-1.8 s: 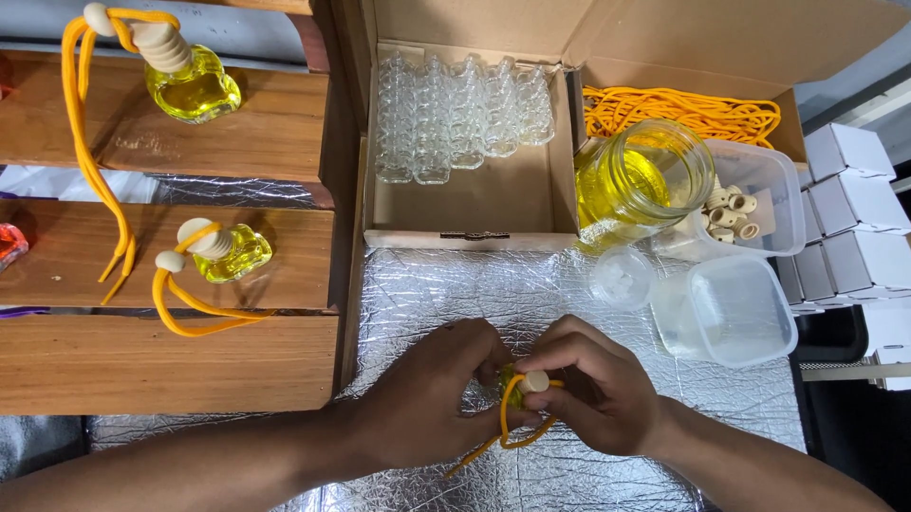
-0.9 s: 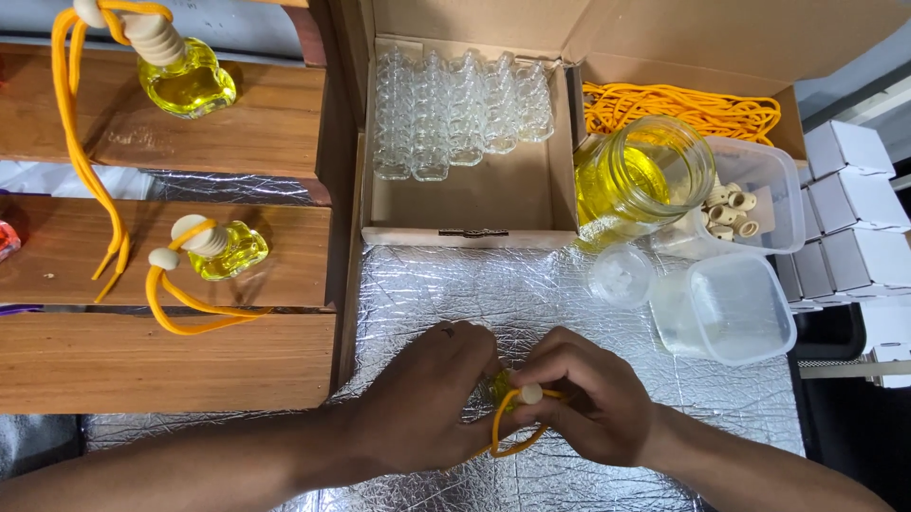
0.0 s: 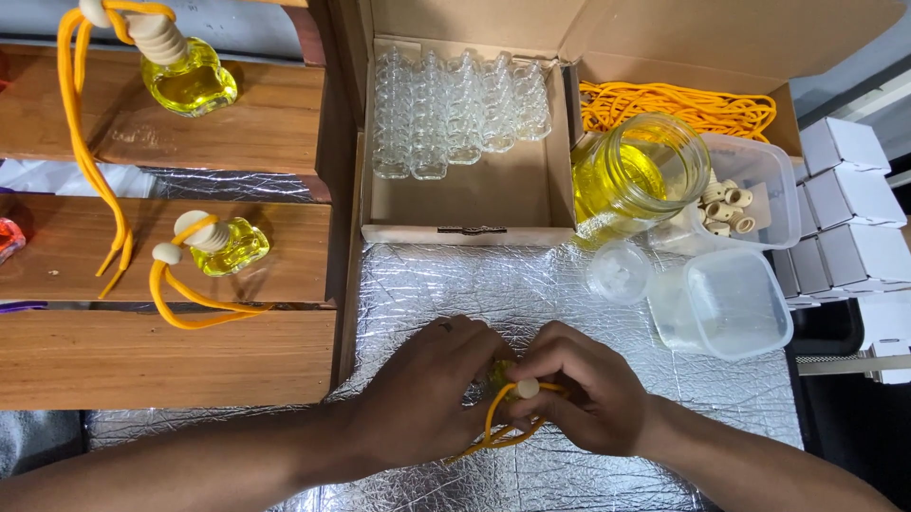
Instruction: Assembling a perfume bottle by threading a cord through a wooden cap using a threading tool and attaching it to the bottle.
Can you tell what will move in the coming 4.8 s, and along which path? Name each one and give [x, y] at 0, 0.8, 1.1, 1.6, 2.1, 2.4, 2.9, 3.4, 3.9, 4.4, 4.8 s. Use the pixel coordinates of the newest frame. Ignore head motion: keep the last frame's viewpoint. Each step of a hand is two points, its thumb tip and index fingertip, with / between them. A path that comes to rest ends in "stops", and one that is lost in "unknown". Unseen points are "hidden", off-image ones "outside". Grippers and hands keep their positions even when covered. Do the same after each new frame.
small glass perfume bottle with wooden cap: [515, 384] [530, 340] [526, 342] [532, 346] [528, 343] [531, 346] [530, 346] [523, 369] stops
orange cord: [491, 424] [512, 414] [473, 432] [512, 405] [502, 417] [525, 411] [530, 394] [514, 369] [537, 371] [541, 389] [536, 381]
left hand: [527, 414]/[507, 375] [532, 434]/[533, 401] [513, 382]/[508, 385] [521, 509]/[477, 488] [485, 483]/[515, 420] [513, 422]/[526, 421] [506, 434]/[550, 451] [510, 374]/[516, 358] [519, 383]/[515, 374] [516, 380]/[514, 375] [509, 395]/[518, 402]
right hand: [519, 403]/[515, 375] [525, 343]/[521, 327] [521, 344]/[517, 327] [525, 344]/[528, 319] [521, 335]/[521, 316] [521, 335]/[521, 314] [519, 336]/[520, 314] [539, 376]/[546, 362] [546, 418]/[519, 408] [598, 511]/[557, 449] [508, 444]/[515, 430]

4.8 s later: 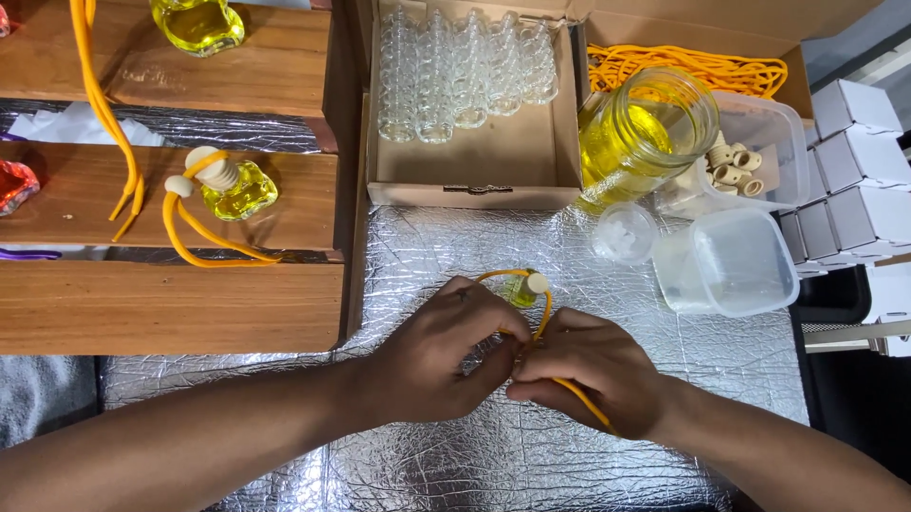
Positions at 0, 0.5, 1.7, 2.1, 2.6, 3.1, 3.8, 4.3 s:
orange cord: [541, 330] [523, 344] [530, 322] [535, 336] [528, 335] [526, 337] stops
left hand: [515, 343]/[523, 349] [511, 328]/[533, 306] [497, 325]/[524, 343] [495, 326]/[509, 354] [518, 348]/[534, 328] [518, 344]/[525, 328] [512, 322]/[529, 322] [511, 325]/[533, 316]
right hand: [513, 392]/[520, 378] [524, 428]/[504, 397] [537, 369]/[538, 373] [573, 363]/[553, 352] [528, 361]/[528, 361] [529, 365]/[532, 361] [523, 339]/[529, 341] [522, 335]/[527, 338]

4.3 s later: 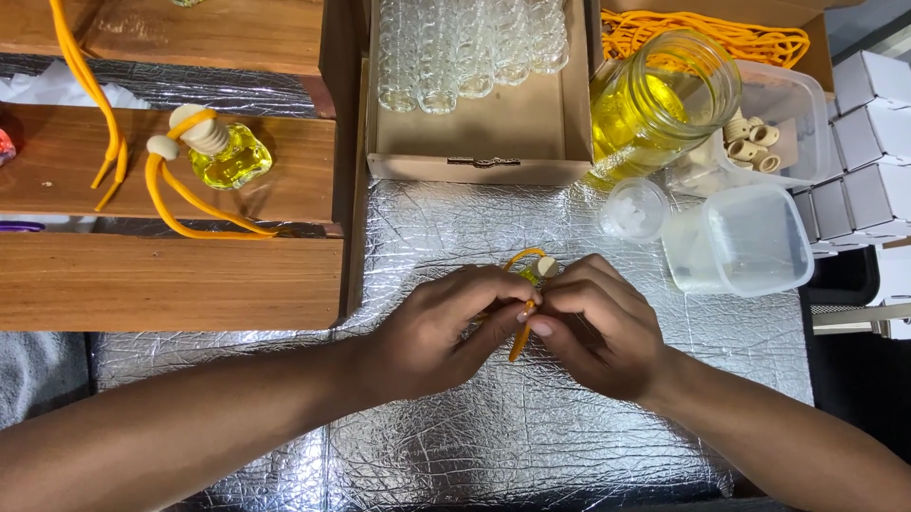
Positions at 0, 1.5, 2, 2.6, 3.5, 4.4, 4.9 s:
orange cord: [528, 311] [535, 317] [538, 320] [534, 311] [531, 317] [509, 329] [514, 341]
left hand: [519, 303]/[543, 293] [528, 318]/[540, 312] [517, 300]/[549, 283] [517, 304]/[532, 303] [519, 309]/[516, 315] [519, 314]/[518, 319] [526, 317]/[530, 323]
right hand: [529, 314]/[534, 317] [534, 314]/[545, 308] [551, 314]/[553, 311] [536, 314]/[539, 311] [534, 312]/[536, 315] [536, 313]/[540, 307] [540, 310]/[544, 310]

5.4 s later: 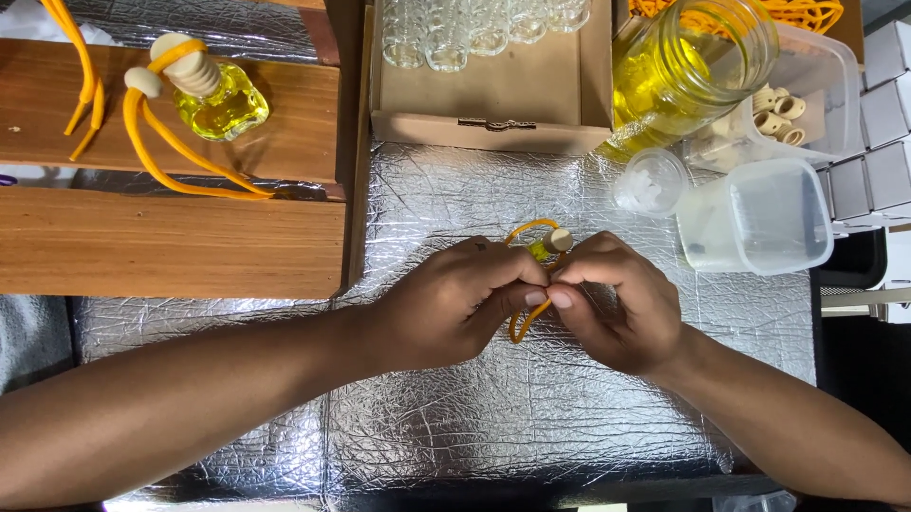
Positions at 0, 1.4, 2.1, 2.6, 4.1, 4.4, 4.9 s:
orange cord: [534, 313] [534, 307] [535, 291] [534, 294] [539, 284] stops
right hand: [559, 281]/[561, 278] [557, 277]/[558, 276] [566, 280]/[564, 277] [566, 284]/[563, 281] [572, 277]/[572, 274] [574, 281]/[576, 278] [581, 281]/[582, 276]

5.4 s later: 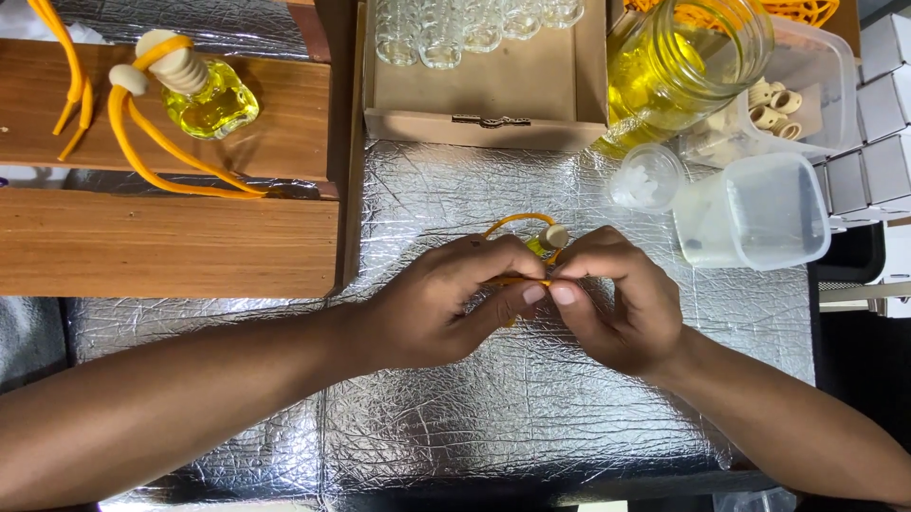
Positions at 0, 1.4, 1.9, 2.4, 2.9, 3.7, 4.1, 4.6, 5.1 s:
orange cord: [534, 282] [523, 284] [523, 291] [527, 291] [529, 296] [526, 309] [523, 311] stops
left hand: [533, 281]/[546, 288] [539, 289]/[547, 283] [532, 289]/[545, 293] [535, 289]/[540, 293] [534, 285]/[540, 288] [532, 294]/[534, 297] [534, 297]/[536, 297] [533, 297]/[535, 294] [526, 289]/[520, 301]
right hand: [564, 273]/[562, 270] [556, 278]/[557, 281] [555, 280]/[558, 286] [556, 280]/[540, 271] [550, 287]/[537, 269] [556, 278]/[551, 275] stops

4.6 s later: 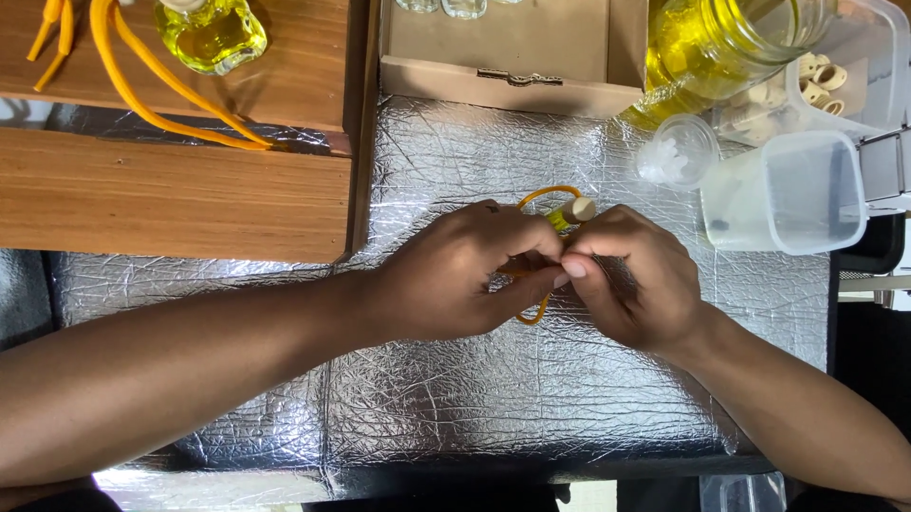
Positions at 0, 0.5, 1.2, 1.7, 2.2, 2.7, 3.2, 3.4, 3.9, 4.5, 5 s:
orange cord: [544, 292] [543, 292] [556, 279] [554, 267] [558, 259] [550, 241] [559, 237] [562, 237] [556, 237] [548, 239] [545, 239]
left hand: [559, 272]/[562, 269] [553, 264]/[547, 277] [565, 264]/[572, 268] [557, 255]/[574, 248] [564, 246]/[580, 243] [559, 227]/[559, 225] [569, 253]/[574, 240] [564, 248]/[570, 239] [565, 245]/[555, 255] [559, 235]/[550, 243] [556, 235]/[547, 239]
right hand: [574, 249]/[572, 252] [576, 248]/[573, 251] [598, 249]/[590, 252] [602, 244]/[590, 234] [602, 252]/[587, 238] [813, 221]/[777, 211] outside [831, 55]/[807, 49] [798, 72]/[811, 68] [794, 73]/[788, 71] [791, 74]/[813, 67]

